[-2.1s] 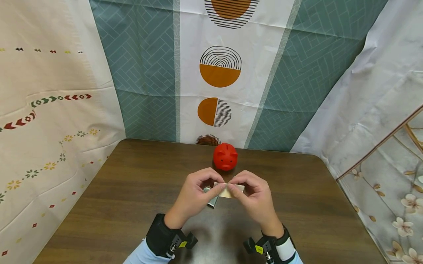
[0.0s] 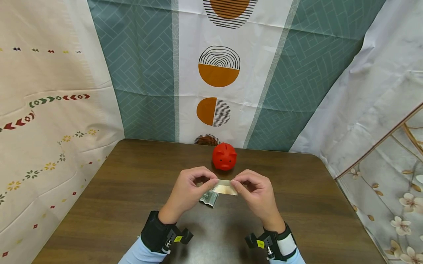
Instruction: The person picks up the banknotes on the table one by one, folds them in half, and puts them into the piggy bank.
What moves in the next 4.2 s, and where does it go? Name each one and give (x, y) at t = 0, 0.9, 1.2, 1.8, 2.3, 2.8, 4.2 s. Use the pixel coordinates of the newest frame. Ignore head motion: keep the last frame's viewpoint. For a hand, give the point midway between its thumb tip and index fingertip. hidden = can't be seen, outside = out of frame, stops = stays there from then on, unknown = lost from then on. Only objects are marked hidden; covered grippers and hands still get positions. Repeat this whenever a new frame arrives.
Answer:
pale folded banknote: (225, 187) (224, 191) (224, 192) (221, 182) (224, 174) (226, 182) (225, 185)
right hand: (231, 184) (226, 188) (224, 190) (228, 180) (223, 179) (225, 183) (230, 184)

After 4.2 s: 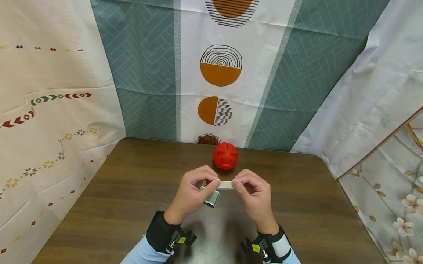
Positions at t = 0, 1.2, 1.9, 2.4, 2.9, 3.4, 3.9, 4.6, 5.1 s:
right hand: (231, 183) (228, 186) (225, 188) (228, 185) (234, 182) (235, 182) (230, 184) (225, 186) (224, 186)

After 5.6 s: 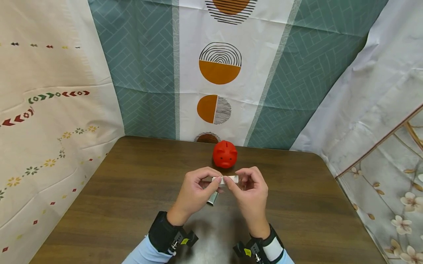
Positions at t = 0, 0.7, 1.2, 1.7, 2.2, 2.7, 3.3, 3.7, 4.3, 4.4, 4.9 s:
pale folded banknote: (224, 180) (226, 174) (225, 185) (225, 187) (225, 186) (225, 183) (225, 183) (224, 188) (223, 192) (223, 192) (224, 182)
right hand: (229, 177) (224, 178) (226, 181) (224, 183) (227, 181) (231, 179) (231, 180) (229, 182) (223, 187) (223, 187) (232, 182)

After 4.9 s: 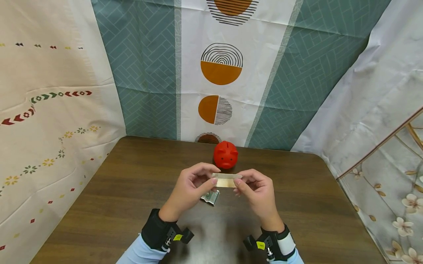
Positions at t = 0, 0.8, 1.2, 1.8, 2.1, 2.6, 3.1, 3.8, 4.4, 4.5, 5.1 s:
left hand: (216, 179) (218, 184) (219, 184) (222, 188) (221, 186) (218, 186) (216, 184) (219, 187) (222, 187) stops
right hand: (234, 180) (233, 181) (230, 184) (223, 188) (227, 187) (228, 187) (230, 186) (226, 190) (226, 188) (227, 186) (228, 184)

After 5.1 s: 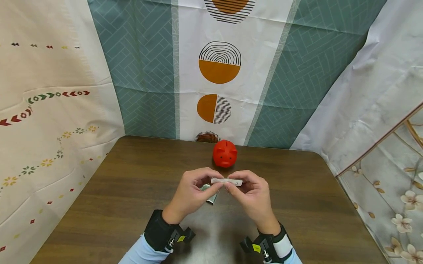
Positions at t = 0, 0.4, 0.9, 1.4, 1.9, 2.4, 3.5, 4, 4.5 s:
left hand: (221, 183) (219, 180) (216, 178) (213, 172) (214, 179) (220, 184) (215, 181) (215, 181) (220, 184)

